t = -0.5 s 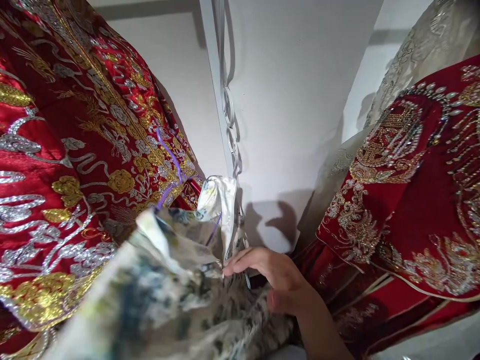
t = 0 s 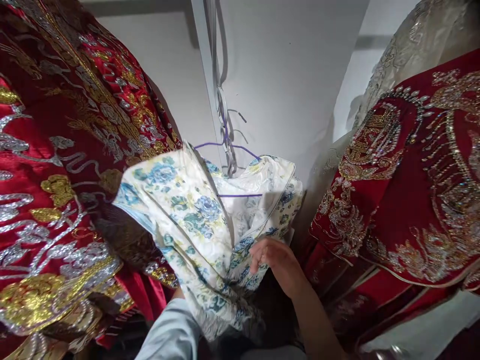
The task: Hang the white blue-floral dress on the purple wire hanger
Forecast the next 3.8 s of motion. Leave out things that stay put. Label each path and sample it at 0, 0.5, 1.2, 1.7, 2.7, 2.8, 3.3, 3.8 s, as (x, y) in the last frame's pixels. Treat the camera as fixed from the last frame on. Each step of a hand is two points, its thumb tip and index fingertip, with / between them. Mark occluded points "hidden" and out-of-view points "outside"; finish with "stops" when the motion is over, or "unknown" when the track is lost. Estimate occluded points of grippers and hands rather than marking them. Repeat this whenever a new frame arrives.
white blue-floral dress: (214, 235) (224, 228) (233, 222) (236, 225) (236, 227) (251, 232) (249, 280) (246, 268)
right hand: (266, 247)/(252, 254) (239, 245)/(243, 258) (238, 246)/(239, 261) (228, 167)/(230, 180) (240, 230)/(242, 240) (250, 229)/(253, 240) (237, 257)/(237, 253) (241, 185)/(237, 189)

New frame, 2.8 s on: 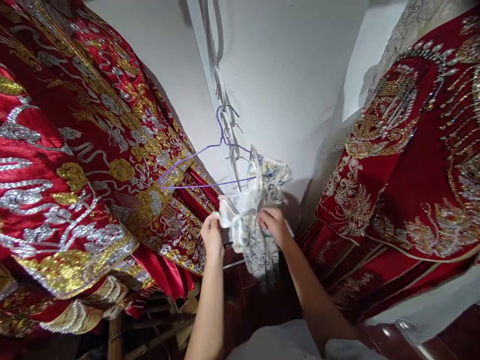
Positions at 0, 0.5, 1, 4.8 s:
white blue-floral dress: (255, 215) (253, 257) (250, 247) (233, 224)
left hand: (213, 209)/(215, 215) (238, 211)/(240, 212) (227, 253)/(232, 259) (215, 237)/(213, 223)
right hand: (254, 212)/(257, 222) (241, 237)/(241, 234) (243, 169)/(239, 173) (276, 157)/(276, 168)

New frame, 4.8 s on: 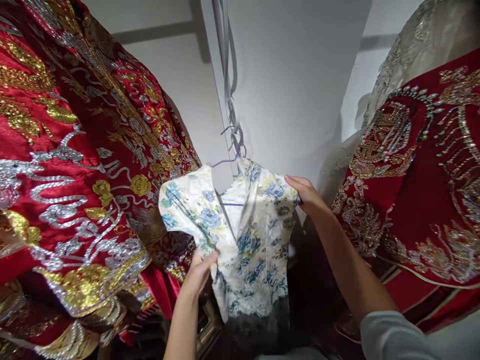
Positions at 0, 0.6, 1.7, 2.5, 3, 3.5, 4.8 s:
white blue-floral dress: (244, 240) (233, 223) (244, 217) (250, 220) (253, 211) (267, 270) (247, 230)
left hand: (224, 253)/(221, 238) (244, 256)/(236, 244) (244, 237)/(245, 243) (246, 177)/(248, 180) (196, 212)/(200, 215) (264, 227)/(265, 236) (203, 218)/(203, 218)
right hand: (286, 175)/(286, 185) (252, 235)/(259, 246) (245, 167)/(245, 173) (250, 180)/(250, 187) (257, 221)/(259, 230) (266, 235)/(264, 239) (269, 195)/(284, 200)

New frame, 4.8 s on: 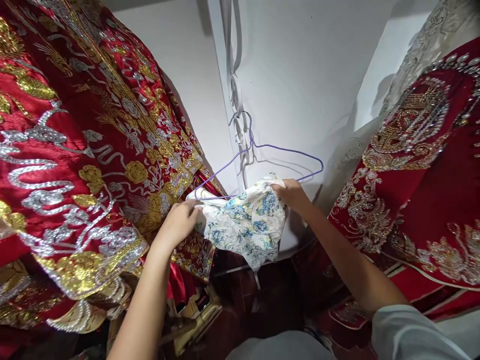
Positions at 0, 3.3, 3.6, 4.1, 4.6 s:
white blue-floral dress: (246, 222) (234, 221) (229, 215) (256, 206) (260, 208)
right hand: (271, 187)/(287, 193) (262, 233)/(266, 245) (259, 229)/(262, 243) (252, 224)/(250, 232) (249, 170)/(246, 176)

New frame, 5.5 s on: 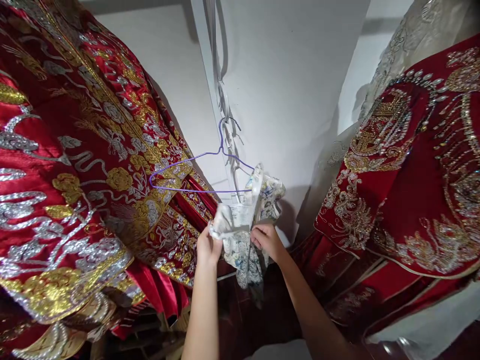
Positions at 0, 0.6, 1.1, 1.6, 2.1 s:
white blue-floral dress: (247, 228) (254, 265) (249, 242) (238, 226) (238, 222)
left hand: (215, 217)/(218, 219) (251, 233)/(253, 218) (221, 256)/(205, 261) (185, 212)/(183, 217) (187, 201)/(187, 202)
right hand: (249, 231)/(254, 242) (248, 234)/(250, 234) (265, 193)/(258, 187) (273, 185)/(282, 191) (272, 184)/(287, 190)

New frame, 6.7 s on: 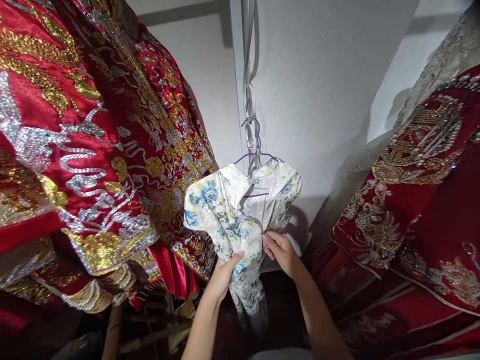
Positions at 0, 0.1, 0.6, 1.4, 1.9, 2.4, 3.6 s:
white blue-floral dress: (241, 225) (241, 224) (266, 211) (254, 217) (251, 205) (275, 221) (259, 242)
left hand: (240, 248)/(237, 238) (227, 241)/(212, 230) (256, 243)/(259, 249) (252, 179)/(258, 169) (189, 166)/(196, 172) (244, 223)/(245, 224) (224, 229)/(223, 239)
right hand: (264, 234)/(268, 249) (263, 235)/(265, 249) (257, 233)/(258, 241) (262, 169)/(262, 178) (260, 213)/(263, 222) (276, 236)/(278, 244) unknown

